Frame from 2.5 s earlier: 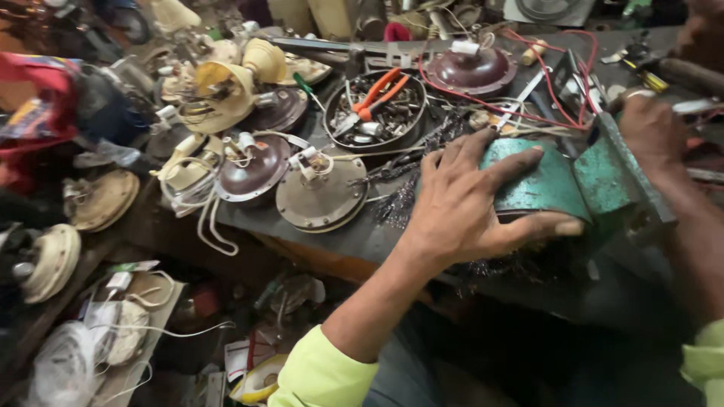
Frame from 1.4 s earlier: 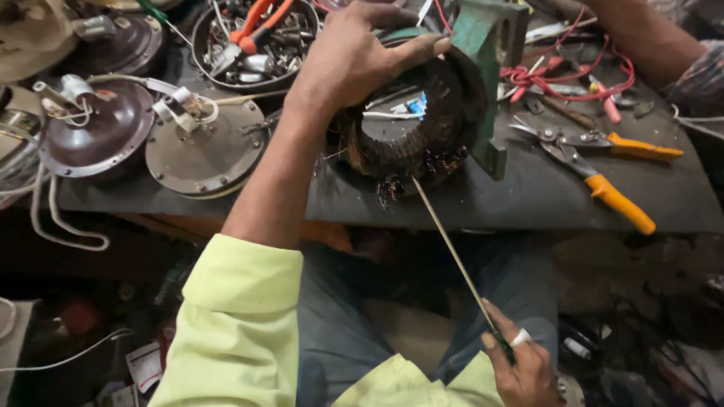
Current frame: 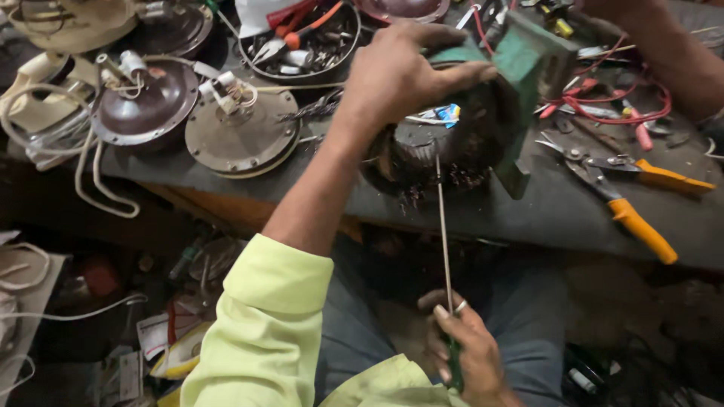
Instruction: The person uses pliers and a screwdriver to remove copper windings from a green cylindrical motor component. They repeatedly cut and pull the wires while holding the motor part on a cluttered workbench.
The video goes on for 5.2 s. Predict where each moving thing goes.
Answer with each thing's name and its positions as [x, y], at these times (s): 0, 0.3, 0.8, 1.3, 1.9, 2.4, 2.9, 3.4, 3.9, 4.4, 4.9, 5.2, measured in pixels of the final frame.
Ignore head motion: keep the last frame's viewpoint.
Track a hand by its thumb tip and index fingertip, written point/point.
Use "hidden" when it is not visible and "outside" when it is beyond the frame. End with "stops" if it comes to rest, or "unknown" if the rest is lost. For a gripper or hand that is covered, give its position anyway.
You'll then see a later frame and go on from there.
green motor housing: [452, 107] [479, 101] [467, 99] [494, 106] [491, 107] [500, 97] [489, 105] [485, 99] [482, 105] [471, 103] [471, 94] [474, 91]
long green-handled screwdriver: [447, 277] [466, 279] [456, 216] [570, 267] hidden hidden hidden hidden hidden hidden hidden hidden
yellow-handled tin snips: [620, 187] [620, 187] [620, 187] [620, 187] [620, 187] [536, 326] [471, 276] [464, 267] [466, 254] [478, 244] [468, 232] [463, 238]
left hand: [487, 78]/[458, 39] [514, 94]/[483, 37] [497, 61]/[474, 34] [516, 100]/[499, 45] [517, 120]/[493, 57] [523, 117]/[498, 57] [520, 116]/[499, 55] [521, 90]/[496, 37] [516, 77]/[487, 36] [507, 58]/[483, 31] [504, 51]/[483, 27] [503, 55]/[482, 25]
right hand: [441, 307]/[423, 302] [467, 311]/[444, 298] [455, 256]/[459, 258] [557, 331]/[557, 321] [610, 245]/[652, 150] [553, 397]/[554, 341] [473, 346]/[474, 272] [456, 329]/[467, 259] [452, 310]/[468, 250] [457, 283]/[471, 265] [452, 277]/[450, 263] [444, 279]/[443, 266]

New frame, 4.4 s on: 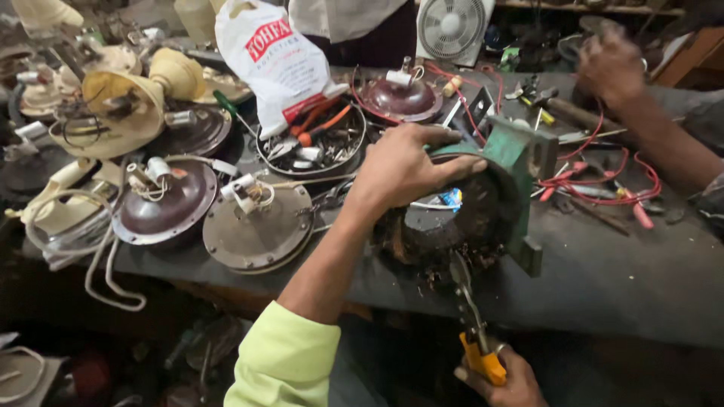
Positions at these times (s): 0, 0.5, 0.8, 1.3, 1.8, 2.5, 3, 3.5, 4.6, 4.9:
green motor housing: [452, 203] [451, 196] [451, 192] [447, 197] [444, 196] [456, 197] [475, 206] [437, 215] stops
yellow-handled tin snips: [475, 328] [463, 318] [459, 323] [467, 325] [453, 329] [474, 353] [617, 255] [592, 252] stops
left hand: [481, 169]/[457, 140] [477, 160]/[456, 136] [477, 162]/[456, 133] [474, 157]/[459, 130] [473, 160]/[456, 133] [483, 189]/[457, 144] [504, 226]/[475, 169] [437, 280]/[355, 256] stops
right hand: [458, 368]/[470, 346] [451, 365]/[449, 347] [444, 366]/[442, 350] [457, 369]/[450, 350] [439, 366]/[438, 359] outside/[472, 355] [573, 288]/[657, 259] [438, 270]/[527, 245] [440, 281]/[449, 271] [439, 281]/[445, 275]

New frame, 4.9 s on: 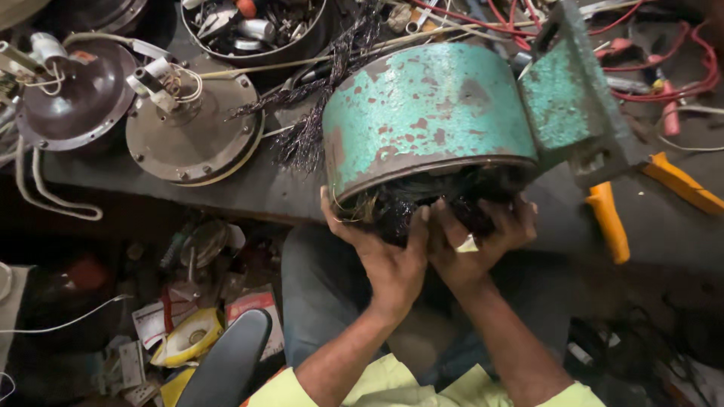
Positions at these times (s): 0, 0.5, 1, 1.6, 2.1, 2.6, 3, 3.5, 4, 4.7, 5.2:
green motor housing: [436, 130] [426, 115] [426, 115] [420, 136] [428, 138] [444, 131] [444, 131] [489, 114] [501, 117] [484, 93] [453, 110]
small yellow screwdriver: outside outside outside outside outside outside outside outside [667, 15] [723, 141] [498, 227]
left hand: [421, 214]/[324, 192] [415, 267]/[342, 258] [398, 248]/[395, 243] [403, 320]/[395, 315] [405, 341]/[396, 322] [266, 23]/[254, 3] [373, 25]/outside [476, 166]/[464, 43] [495, 163]/[468, 50] [485, 149]/[459, 38] [463, 150]/[430, 43]
right hand: [431, 212]/[438, 208] [489, 239]/[512, 218] [564, 221]/[583, 202] [420, 231]/[438, 212] [436, 224]/[448, 213] [526, 218]/[546, 206] [566, 190]/[586, 169] [542, 88]/[544, 81] outside [707, 146]/[706, 107] [512, 248]/[519, 221]

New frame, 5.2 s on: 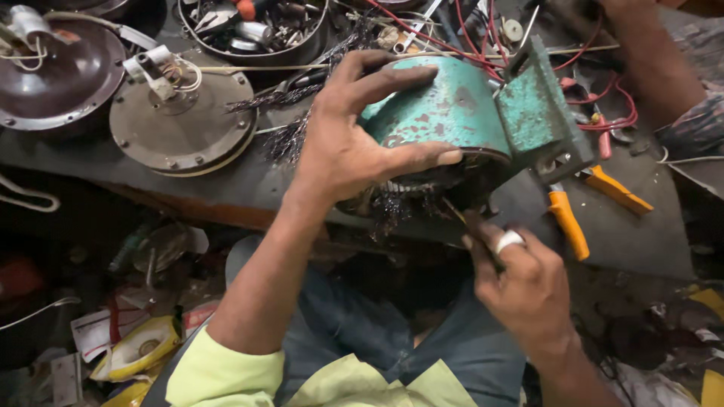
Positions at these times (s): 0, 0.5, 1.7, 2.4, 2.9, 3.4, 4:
green motor housing: [436, 127] [441, 125] [446, 122] [421, 127] [415, 139] [417, 144] [435, 123]
small yellow screwdriver: [466, 222] [457, 211] [460, 211] [504, 235] [470, 222] [495, 242] [561, 227]
left hand: [446, 158]/[424, 73] [448, 157]/[428, 70] [453, 156]/[432, 71] [438, 229]/[450, 197] [441, 239]/[449, 219] [443, 240]/[452, 218] [394, 225]/[360, 200]
right hand: [472, 242]/[478, 220] [467, 236]/[462, 213] [465, 233]/[467, 220] [486, 231]/[501, 223] [460, 221]/[461, 205] [489, 233]/[497, 228] [542, 221]/[555, 196]

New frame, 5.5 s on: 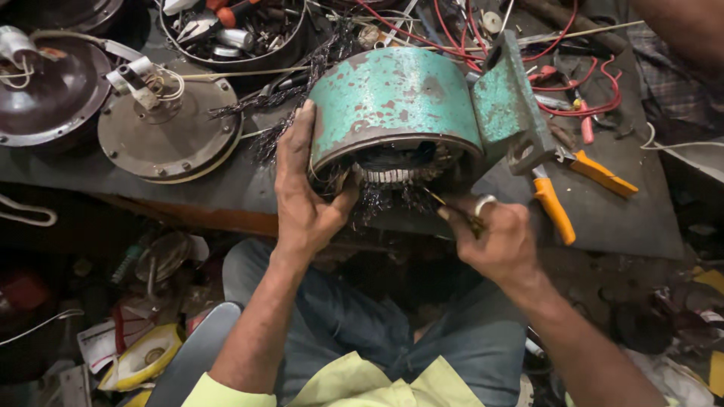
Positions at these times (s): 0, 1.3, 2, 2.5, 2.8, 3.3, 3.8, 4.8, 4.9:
green motor housing: [398, 124] [402, 125] [448, 108] [469, 107] [471, 115] [462, 108] [456, 118] [445, 124] [440, 124]
small yellow screwdriver: [458, 213] [471, 220] hidden hidden hidden hidden hidden hidden hidden
red-handled pliers: [575, 104] [575, 104] [575, 104] [624, 66] outside [702, 140] [658, 230] [474, 279] [470, 257]
tangled red wire: [568, 93] [568, 93] [568, 93] [577, 50] outside [621, 117] [587, 127] stops
left hand: [354, 173]/[306, 103] [358, 185]/[301, 101] [424, 91]/[409, 46] [445, 96]/[425, 51] [448, 100]/[425, 54] [436, 97]/[420, 53] [421, 96]/[408, 53] [455, 104]/[440, 43] [455, 104]/[439, 42]
right hand: [449, 208]/[451, 199] [475, 224]/[475, 212] [580, 114]/[603, 101] [591, 65]/[591, 78] [655, 36]/[718, 7] [648, 170]/[640, 185] [660, 263]/[639, 275] [494, 332]/[464, 300] [496, 309]/[456, 274]

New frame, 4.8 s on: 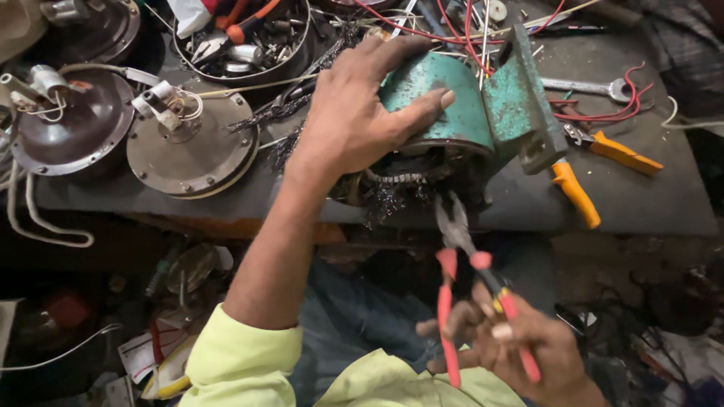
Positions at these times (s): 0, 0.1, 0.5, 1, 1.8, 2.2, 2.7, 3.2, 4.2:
green motor housing: [436, 122] [431, 123] [435, 110] [433, 112] [445, 116] [440, 118] [438, 116] [428, 126] [412, 126]
red-handled pliers: [473, 283] [461, 265] [466, 232] [456, 249] [466, 243] [456, 245] [449, 236] [433, 239] [508, 248]
left hand: [442, 102]/[423, 39] [442, 102]/[422, 39] [443, 109]/[419, 40] [443, 107]/[421, 43] [449, 102]/[430, 46] [445, 104]/[426, 46] [444, 103]/[422, 44] [414, 82]/[400, 33] [412, 218]/[432, 193]
right hand: [504, 331]/[473, 299] [503, 309]/[460, 274] [516, 245]/[489, 260] [460, 283]/[446, 255] [460, 275]/[451, 257] [450, 292]/[439, 259] [451, 266]/[458, 234] [431, 284]/[430, 242] [530, 257]/[494, 259]

